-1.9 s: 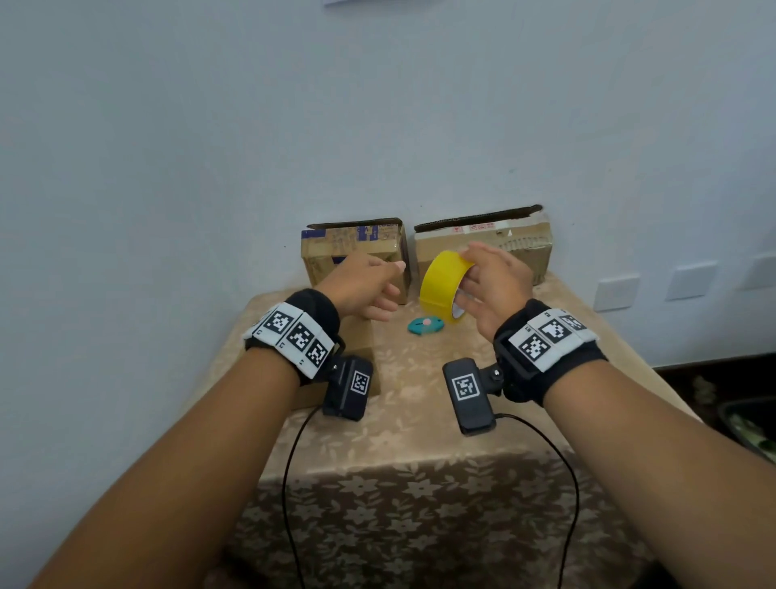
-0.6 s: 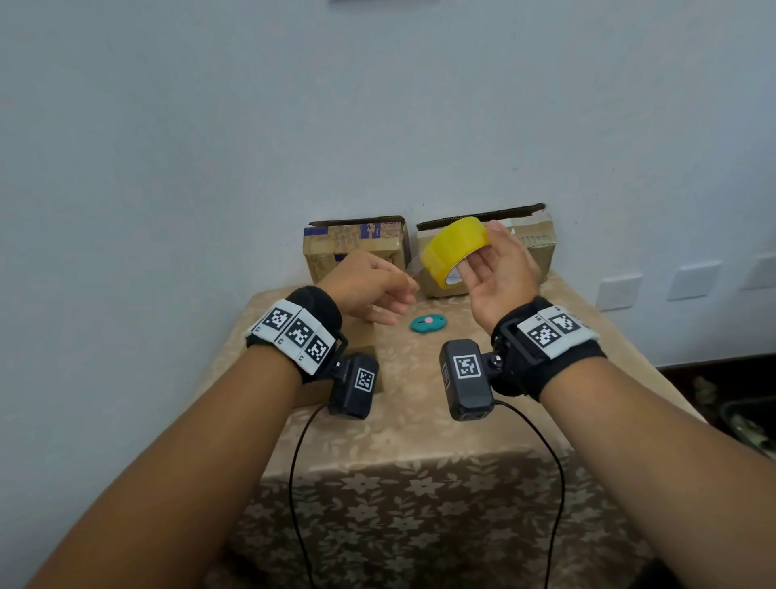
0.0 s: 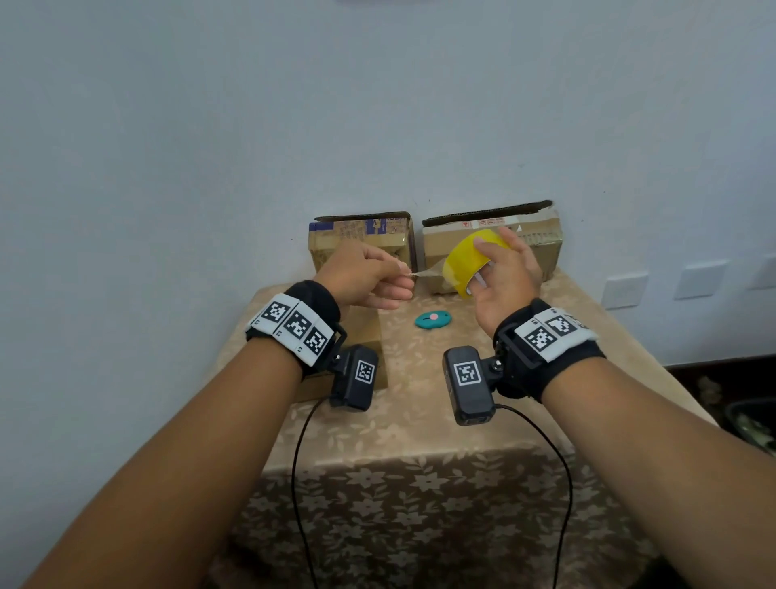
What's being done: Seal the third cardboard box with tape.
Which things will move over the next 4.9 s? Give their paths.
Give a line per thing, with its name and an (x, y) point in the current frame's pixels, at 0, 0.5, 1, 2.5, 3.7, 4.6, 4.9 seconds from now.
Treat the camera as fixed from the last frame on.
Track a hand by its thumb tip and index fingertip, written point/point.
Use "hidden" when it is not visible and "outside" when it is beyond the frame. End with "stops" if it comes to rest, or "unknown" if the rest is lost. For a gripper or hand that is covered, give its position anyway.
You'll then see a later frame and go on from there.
yellow tape roll: (473, 260) (453, 276) (434, 295) (417, 304) (458, 328) (485, 307) (486, 309)
small teal cutter: (433, 319) (433, 319) (433, 319) hidden hidden (434, 334) (423, 349)
left hand: (401, 267)/(409, 274) (419, 249)/(425, 265) (412, 270)/(415, 265) (383, 234)/(373, 215) (392, 252)/(354, 191) (434, 323)/(432, 296) (437, 329)/(439, 302)
right hand: (470, 246)/(495, 226) (456, 257)/(451, 233) (446, 274)/(431, 260) (396, 296)/(398, 269) (424, 327)/(419, 311) (481, 297)/(463, 274) (485, 302)/(464, 279)

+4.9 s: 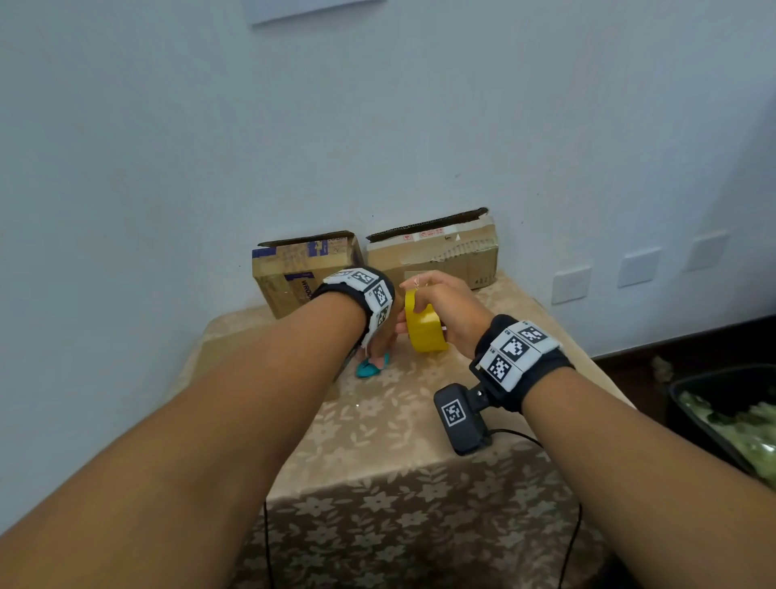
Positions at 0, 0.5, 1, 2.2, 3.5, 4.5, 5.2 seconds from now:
yellow tape roll: (424, 322) (409, 317) (395, 317) (387, 325) (380, 322) (370, 330) (387, 340)
small teal cutter: (371, 366) (334, 371) (344, 279) (350, 303) (349, 372) stops
left hand: (383, 345)/(386, 316) (341, 361)/(349, 352) (347, 275)/(353, 270) (352, 293)/(351, 310) (355, 298)/(359, 326) (311, 257)/(318, 264) (333, 262)/(320, 231)
right hand: (422, 315)/(402, 294) (404, 312)/(388, 286) (383, 313)/(377, 281) (376, 327)/(359, 287) (371, 316)/(349, 296) (356, 327)/(335, 312) (373, 313)/(359, 308)

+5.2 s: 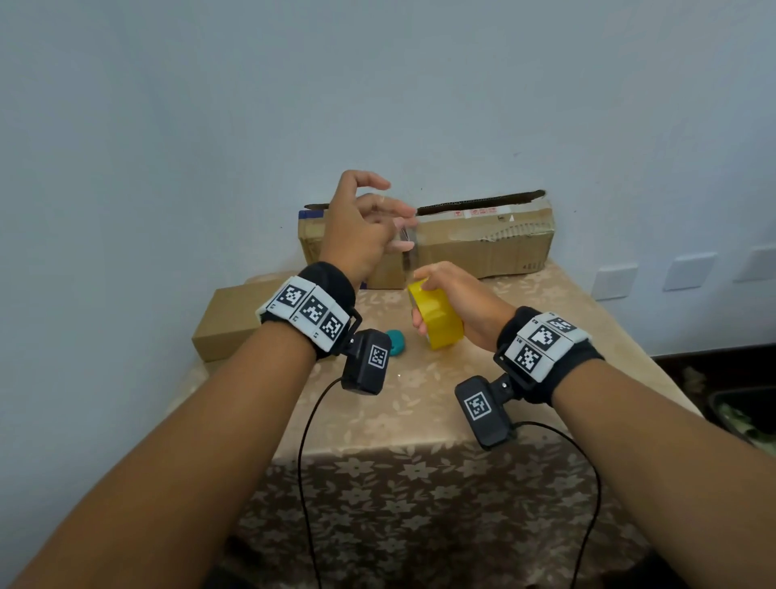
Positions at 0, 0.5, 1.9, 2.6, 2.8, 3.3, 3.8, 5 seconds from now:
yellow tape roll: (436, 313) (435, 312) (445, 314) (438, 317) (432, 306) (429, 297) (427, 304) (429, 297)
strip of clear tape: (407, 247) (409, 247) (409, 242) (377, 209) (386, 215) (391, 218) (404, 230) (363, 249)
left hand: (392, 228)/(382, 194) (403, 217)/(385, 189) (398, 207)/(380, 179) (352, 193)/(329, 157) (396, 229)/(376, 194) (418, 263)/(403, 223) (415, 265)/(415, 236) (398, 256)/(381, 261)
right hand: (424, 285)/(410, 278) (419, 281)/(415, 281) (415, 285)/(416, 287) (405, 286)/(412, 289) (407, 283)/(414, 273) (411, 292)/(412, 265) (408, 295)/(411, 271) (429, 261)/(430, 248)

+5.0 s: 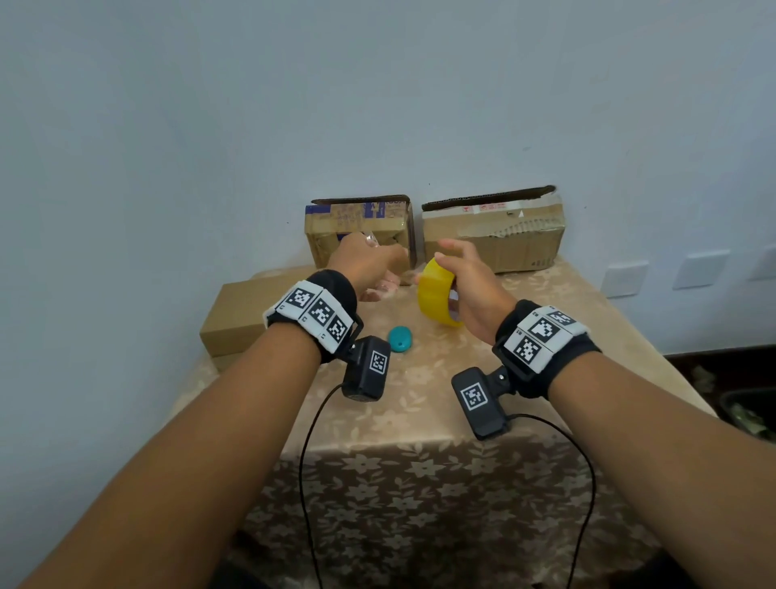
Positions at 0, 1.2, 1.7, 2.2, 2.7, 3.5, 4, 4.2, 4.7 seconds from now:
plain brown cardboard box: (264, 317) (264, 317) (264, 317) (264, 317) (264, 317) (264, 317) (264, 313) (262, 301) (278, 295)
strip of clear tape: (371, 244) (371, 247) (337, 258) (323, 255) (312, 262) (256, 225) (240, 250) (227, 248) (198, 247)
left hand: (406, 251)/(389, 257) (356, 224)/(349, 203) (319, 235)/(314, 217) (293, 249)/(287, 235) (294, 239)/(299, 238) (278, 242)/(222, 198) (222, 252)/(159, 228) (200, 250)/(145, 236) (199, 246)/(154, 237)
right hand: (437, 257)/(439, 244) (400, 231)/(410, 209) (359, 270)/(367, 241) (340, 266)/(338, 225) (332, 274)/(324, 241) (326, 281)/(328, 242) (294, 309)/(307, 271) (302, 277)/(311, 261) (308, 301)/(327, 260)

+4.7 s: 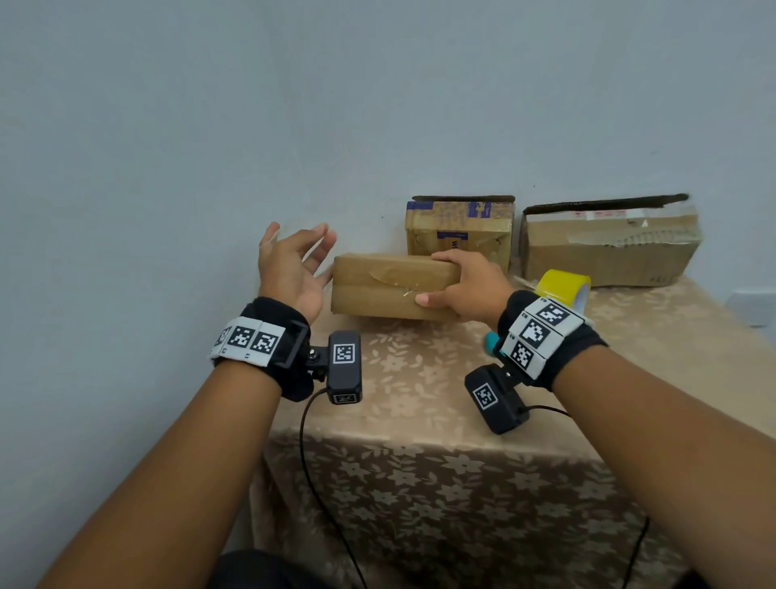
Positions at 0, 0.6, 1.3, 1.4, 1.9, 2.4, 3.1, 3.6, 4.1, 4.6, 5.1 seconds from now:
plain brown cardboard box: (394, 287) (398, 274) (399, 286) (399, 286) (394, 283) (418, 283) stops
strip of clear tape: (318, 234) (310, 230) (317, 257) (318, 257) (311, 235) (342, 213) (369, 231) (374, 233) (377, 232) (385, 243) (383, 250)
left hand: (323, 233)/(280, 222) (308, 222)/(293, 219) (313, 252)/(315, 251) (314, 252)/(317, 254) (315, 239)/(289, 228) (336, 233)/(308, 223) (357, 239)/(328, 226) (335, 218)/(350, 233) (341, 228)/(349, 239) (359, 236)/(353, 246) (355, 248)/(347, 256)
right hand: (413, 295)/(431, 256) (434, 281)/(454, 237) (428, 309)/(462, 246) (425, 321)/(463, 231) (428, 245)/(455, 260) (423, 250)/(409, 242) (404, 223)/(422, 204) (419, 237)/(414, 212) (423, 229)/(421, 211) (429, 236)/(429, 211) (423, 246)/(412, 236)

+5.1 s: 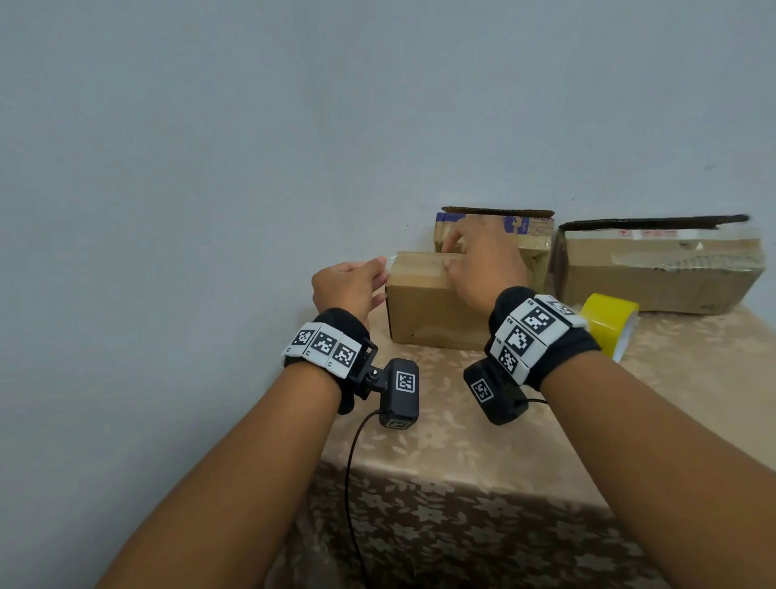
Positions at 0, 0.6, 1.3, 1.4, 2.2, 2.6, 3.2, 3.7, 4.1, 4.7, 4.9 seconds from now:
plain brown cardboard box: (450, 301) (450, 301) (450, 301) (450, 301) (459, 301) (455, 279) (441, 299) (430, 298) (431, 296) (431, 290) (429, 288)
left hand: (383, 260)/(374, 268) (390, 274)/(390, 282) (394, 246)/(413, 257) (389, 250)/(414, 264) (404, 264)/(411, 280) (409, 263)/(412, 255) (393, 289)/(392, 268) (362, 248)/(361, 269) (394, 258)/(405, 259) (373, 256)/(363, 244) (351, 246)/(346, 239)
right hand: (456, 262)/(445, 250) (441, 260)/(428, 264) (439, 259)/(430, 261) (440, 259)/(430, 262) (488, 241)/(474, 221) (481, 232)/(497, 224) (483, 251)/(495, 232) (469, 242)/(470, 249) (454, 261)/(430, 279) (460, 256)/(472, 256) (460, 247)/(469, 246)

